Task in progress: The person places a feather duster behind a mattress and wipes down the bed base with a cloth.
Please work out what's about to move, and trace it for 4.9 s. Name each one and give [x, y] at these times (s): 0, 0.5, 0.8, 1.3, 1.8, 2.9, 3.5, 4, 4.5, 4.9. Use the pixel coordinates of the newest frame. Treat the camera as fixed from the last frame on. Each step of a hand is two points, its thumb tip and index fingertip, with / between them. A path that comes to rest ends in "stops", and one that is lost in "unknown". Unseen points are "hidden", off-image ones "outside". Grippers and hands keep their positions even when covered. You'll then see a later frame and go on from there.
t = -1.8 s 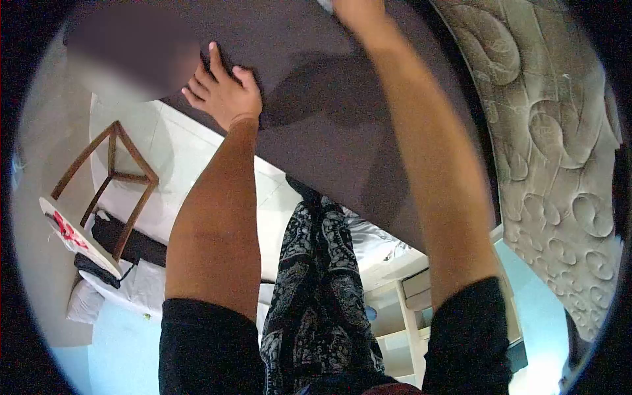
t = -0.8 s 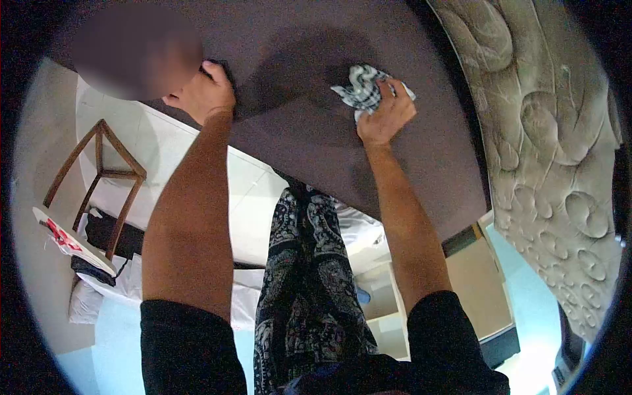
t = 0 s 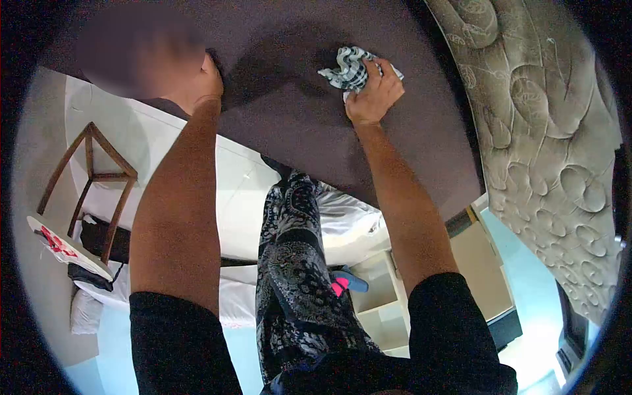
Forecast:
black and white checkered cloth: [354, 70] [355, 70] [355, 71] [349, 66] hidden [417, 107] [383, 140] [443, 118] [464, 193] [434, 149]
left hand: [195, 48]/[172, 30] [195, 47]/[172, 29] [195, 48]/[172, 30] [263, 90]/[234, 75] [345, 140]/[328, 129] stops
right hand: [353, 87]/[365, 60] [354, 84]/[364, 59] [355, 85]/[364, 60] [351, 80]/[362, 59] [365, 88]/[369, 77] [426, 93]/[424, 77] [390, 136]/[401, 130] [441, 125]/[452, 116] [462, 193]/[468, 191] [424, 154]/[440, 145]

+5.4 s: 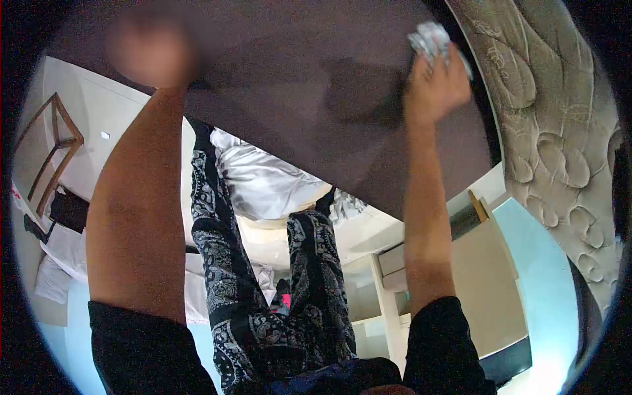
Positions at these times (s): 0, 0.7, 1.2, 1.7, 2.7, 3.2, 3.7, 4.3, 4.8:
black and white checkered cloth: [434, 45] [302, 103] [422, 202] [343, 137] [288, 14] outside outside outside [117, 247]
left hand: [158, 23]/[135, 13] [164, 24]/[140, 14] [169, 20]/[145, 11] [170, 18]/[147, 8] [171, 17]/[143, 9] [181, 33]/[156, 18] [309, 172]/[305, 153] [309, 175]/[302, 171] [294, 203]/[293, 187]
right hand: [417, 51]/[433, 37] [279, 114]/[292, 87] [420, 199]/[428, 198] [318, 145]/[346, 125] outside outside outside unknown

